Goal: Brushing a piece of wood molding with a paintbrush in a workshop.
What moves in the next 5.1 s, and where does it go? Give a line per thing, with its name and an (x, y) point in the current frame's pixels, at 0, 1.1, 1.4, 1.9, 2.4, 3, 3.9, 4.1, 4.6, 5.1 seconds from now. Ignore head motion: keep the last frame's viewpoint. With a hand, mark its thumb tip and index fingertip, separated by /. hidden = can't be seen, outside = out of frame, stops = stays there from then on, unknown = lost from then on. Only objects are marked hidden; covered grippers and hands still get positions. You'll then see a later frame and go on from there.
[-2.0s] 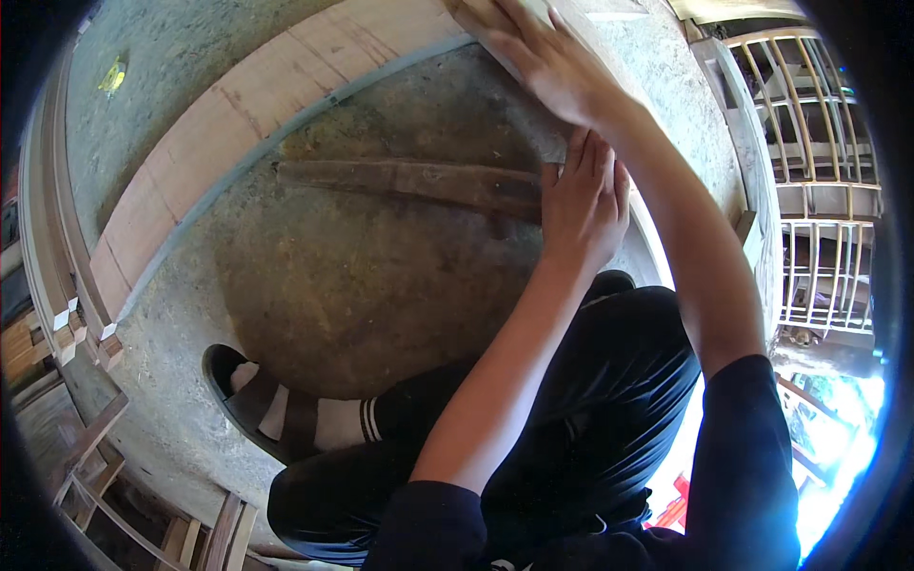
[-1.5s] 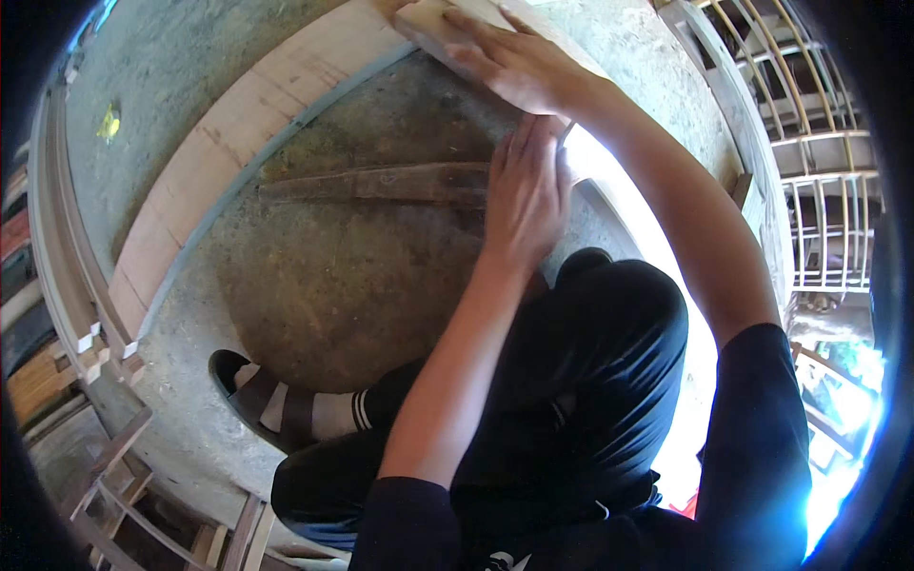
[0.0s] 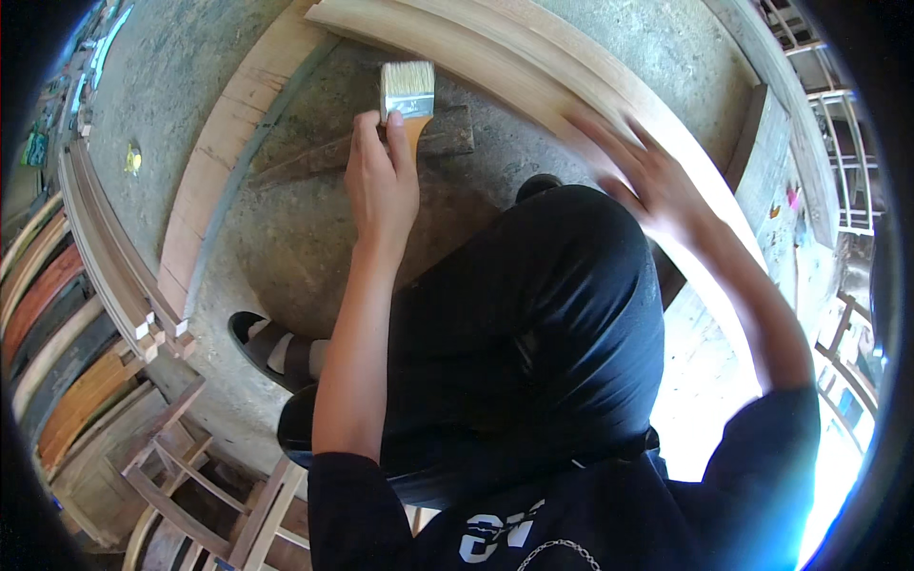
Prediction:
paintbrush with wooden handle: (407, 111) (405, 100) (406, 100) (410, 105) (423, 98) (414, 104) (417, 98) stops
left hand: (401, 116)/(394, 121) (386, 103)/(399, 109) (388, 102)/(403, 114) (393, 108)/(404, 118) (405, 102)/(417, 112) (396, 109)/(410, 119) (400, 102)/(411, 111) stops
right hand: (599, 184)/(583, 118) (511, 99)/(484, 42) (385, 30)/outside (472, 95)/(455, 37) (630, 176)/(630, 89) (491, 78)/(475, 26) (347, 13)/outside (345, 31)/(331, 11) (341, 14)/outside (341, 18)/outside

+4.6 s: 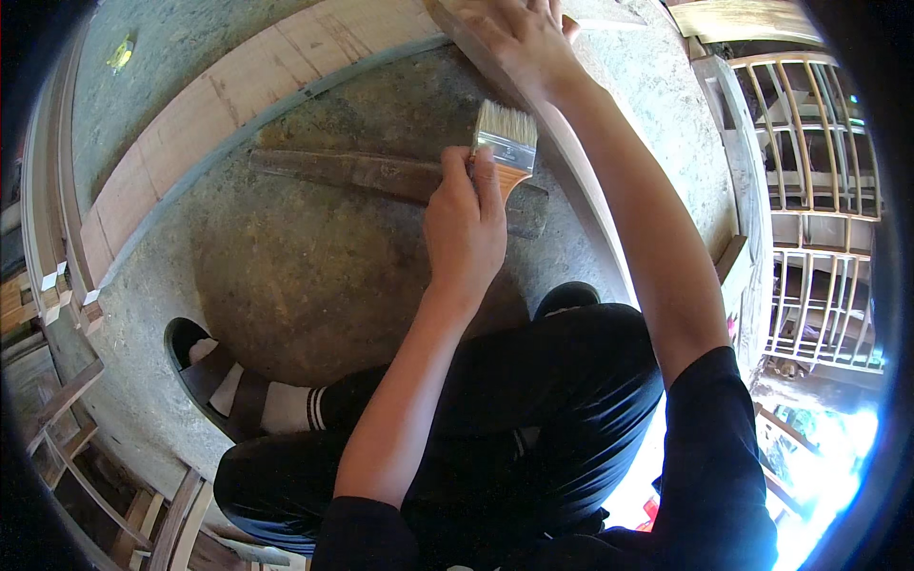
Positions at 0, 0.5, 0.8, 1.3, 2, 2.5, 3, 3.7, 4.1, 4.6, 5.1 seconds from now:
small dark piece of sandpaper: hidden hidden hidden hidden hidden hidden hidden (636, 236) (517, 46) (499, 19) outside
right hand: (469, 17)/outside (467, 21)/outside (469, 18)/outside (458, 16)/outside (469, 12)/outside (493, 32)/(493, 1) (484, 22)/outside (634, 309)/(648, 260) (535, 89)/(531, 36) (515, 35)/(502, 6) outside

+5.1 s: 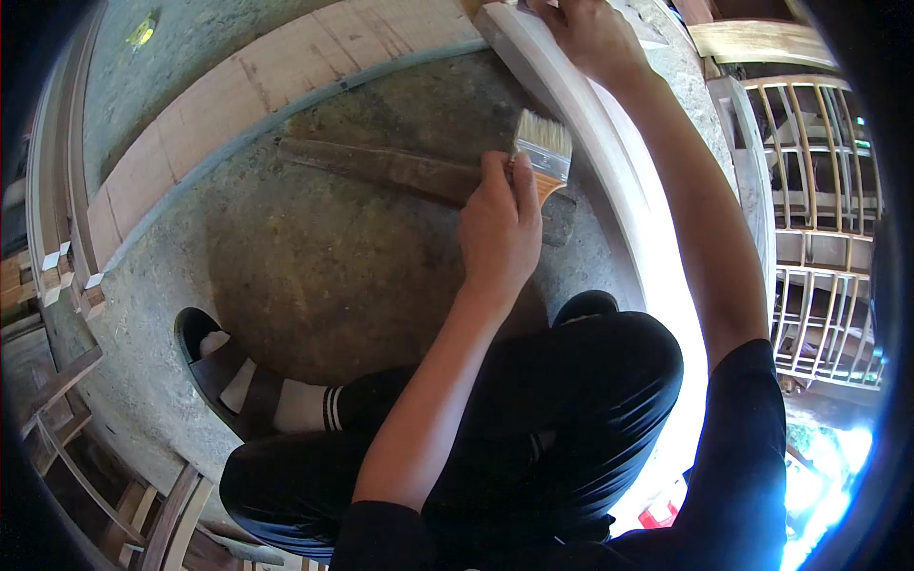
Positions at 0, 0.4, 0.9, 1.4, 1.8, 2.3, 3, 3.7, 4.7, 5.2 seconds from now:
paintbrush with wooden handle: (543, 161) (542, 161) (548, 161) (591, 162) (595, 124) (600, 118) (604, 118) (592, 125) (593, 110) (596, 107)
left hand: (530, 158)/(519, 174) (530, 159)/(518, 169) (534, 160)/(523, 172) (592, 179)/(575, 155) (597, 142)/(580, 109) (602, 145)/(584, 113) (594, 139)/(578, 119) (589, 143)/(579, 117) (601, 131)/(585, 111) (600, 129)/(584, 114)
right hand: (547, 2)/(555, 3) (529, 2)/(545, 0) (534, 1)/(548, 7) outside/(549, 4) outside/(546, 5) outside/(550, 1) outside/(554, 7) outside outside/(530, 0) outside

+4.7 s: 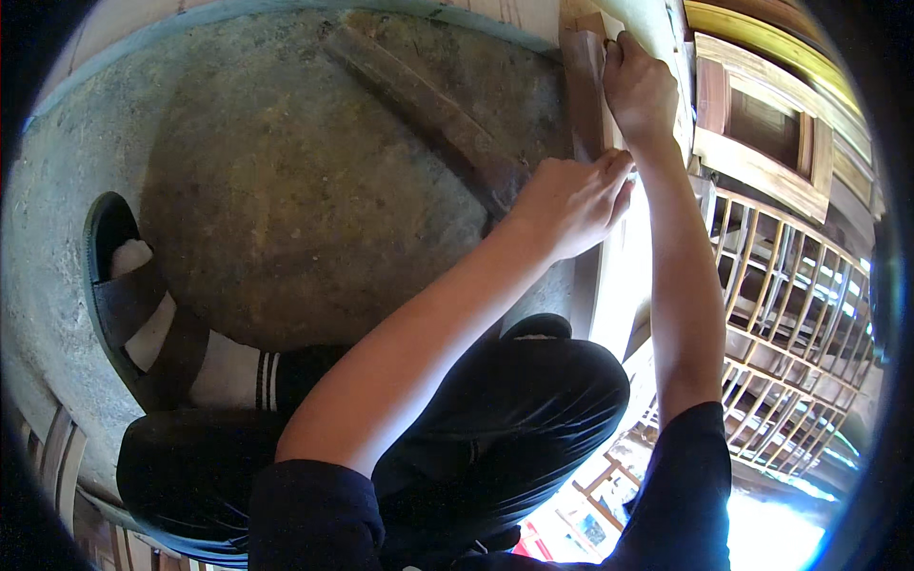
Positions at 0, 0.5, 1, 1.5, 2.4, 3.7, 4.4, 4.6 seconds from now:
right hand: (614, 44)/(619, 51) (617, 39)/(626, 53) (618, 39)/(623, 52) (616, 37)/(621, 50) (610, 53)/(612, 65) (614, 44)/(612, 55) (642, 113)/(627, 67) (631, 98)/(614, 54)

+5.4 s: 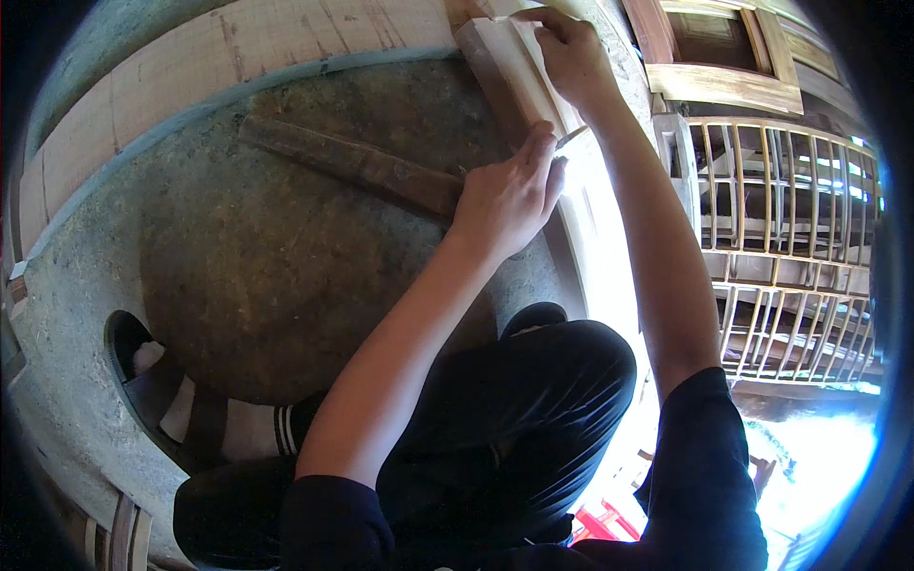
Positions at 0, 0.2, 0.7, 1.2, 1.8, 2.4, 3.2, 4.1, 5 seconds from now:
small dark piece of sandpaper: hidden (570, 21) (536, 30) (520, 30) (548, 18) (511, 23) (520, 30) hidden hidden
right hand: (538, 37)/(534, 39) (536, 29)/(541, 21) (517, 42)/(528, 22) (507, 37)/(520, 22) (539, 22)/(552, 17) (523, 23)/(529, 29) (526, 33)/(537, 40) (559, 59)/(537, 14) (543, 52)/(518, 28)

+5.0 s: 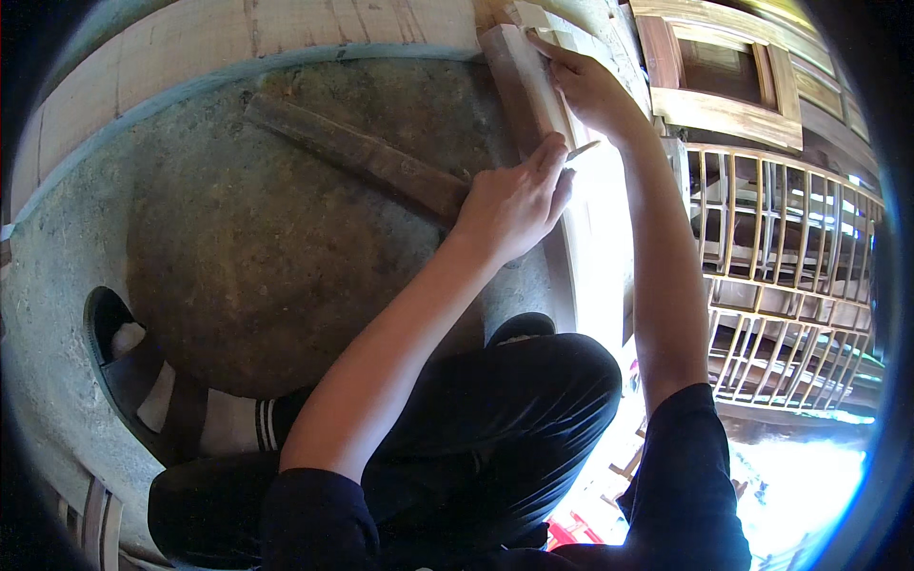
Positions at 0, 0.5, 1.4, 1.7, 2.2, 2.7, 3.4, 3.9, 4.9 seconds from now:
paintbrush with wooden handle: (574, 156) (567, 159) (561, 174) (554, 180) (553, 188) (565, 189) (565, 181) (562, 177) (564, 188)
small dark piece of sandpaper: hidden (600, 77) (584, 80) (611, 124) (546, 69) (538, 43) (533, 36) (536, 39) (541, 49)
left hand: (569, 179)/(554, 149) (567, 178)/(558, 145) (561, 174)/(542, 154) (554, 183)/(536, 161) (551, 184)/(532, 164) (560, 191)/(546, 162) (559, 187)/(546, 154) stops
right hand: (557, 66)/(535, 40) (601, 85)/(597, 77) (589, 87)/(574, 79) (617, 140)/(602, 134) (557, 77)/(562, 73) (551, 36)/(557, 39) (546, 35)/(551, 36) (542, 46)/(542, 46) (544, 46)/(546, 46)

